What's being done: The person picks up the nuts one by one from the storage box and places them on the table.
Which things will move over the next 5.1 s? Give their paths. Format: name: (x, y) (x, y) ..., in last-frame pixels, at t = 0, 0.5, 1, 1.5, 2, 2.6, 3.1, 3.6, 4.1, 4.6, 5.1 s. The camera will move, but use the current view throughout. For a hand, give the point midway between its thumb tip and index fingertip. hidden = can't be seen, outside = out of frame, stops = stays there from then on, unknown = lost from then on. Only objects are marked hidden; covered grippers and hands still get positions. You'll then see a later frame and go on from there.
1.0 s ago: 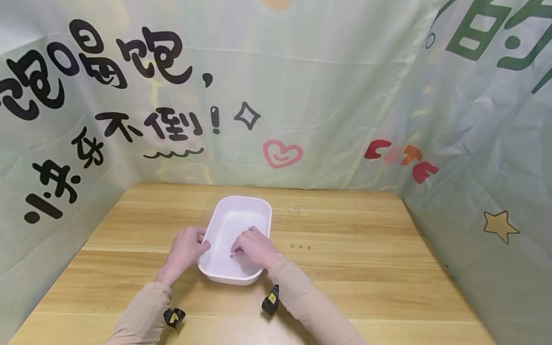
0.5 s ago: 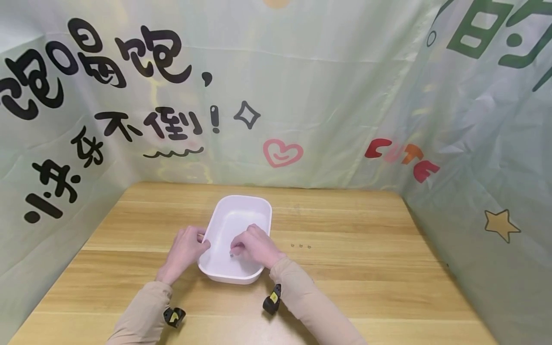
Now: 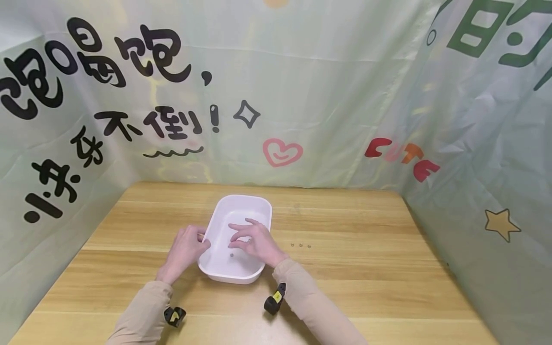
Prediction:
small metal nut: (229, 246) (245, 242) (278, 241) (310, 244) (317, 248) (317, 247) (316, 246) hidden hidden hidden (318, 247)
right hand: (233, 246) (252, 241) (286, 240) (315, 245) (322, 250) (322, 248) (322, 248) (323, 240) (323, 231) (277, 234) (243, 236)

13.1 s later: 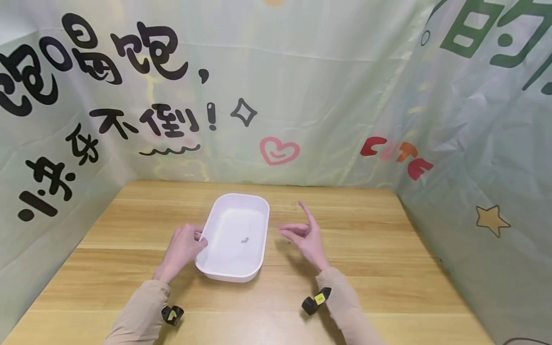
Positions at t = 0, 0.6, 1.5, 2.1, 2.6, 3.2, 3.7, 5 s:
small metal nut: (281, 231) (318, 233) (322, 243) (322, 244) (323, 244) hidden hidden (324, 245)
right hand: (295, 217) (335, 222) (337, 232) (336, 234) (334, 235) (319, 229) (265, 230) (244, 242)

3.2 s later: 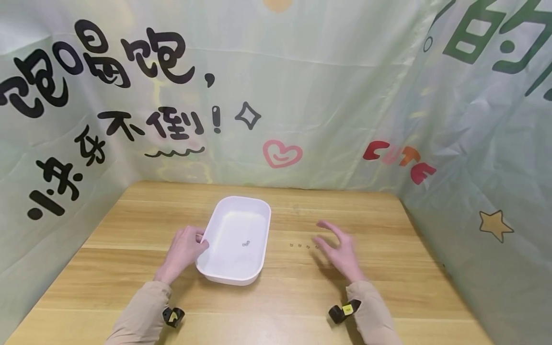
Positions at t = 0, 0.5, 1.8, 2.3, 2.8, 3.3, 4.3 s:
right hand: (321, 232) (268, 232) (247, 244) stops

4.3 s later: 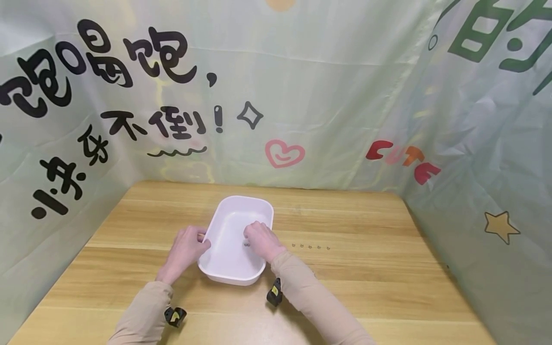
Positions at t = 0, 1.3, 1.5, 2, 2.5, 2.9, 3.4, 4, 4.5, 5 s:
small metal nut: hidden (240, 235) (242, 233) (255, 228) (275, 229) (300, 233) (321, 236) (337, 241) (336, 247) (336, 248)
right hand: (252, 242) (243, 238) (246, 236) (259, 230) (280, 232) (305, 236) (327, 238) (342, 244) (342, 249) (341, 251)

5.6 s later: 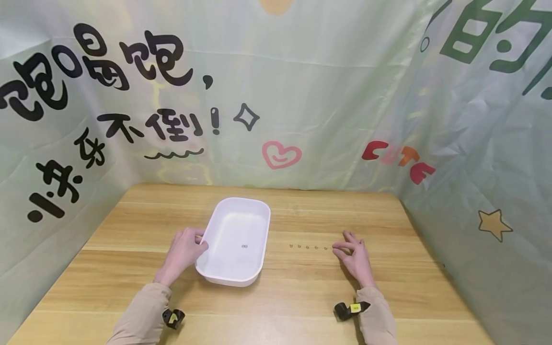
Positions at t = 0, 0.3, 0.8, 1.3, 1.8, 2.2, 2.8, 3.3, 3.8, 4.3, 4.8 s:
right hand: (339, 251) (340, 251) (340, 250) (338, 245) (322, 237) (311, 233) (274, 228) (250, 237) (243, 245) (250, 248) (250, 249)

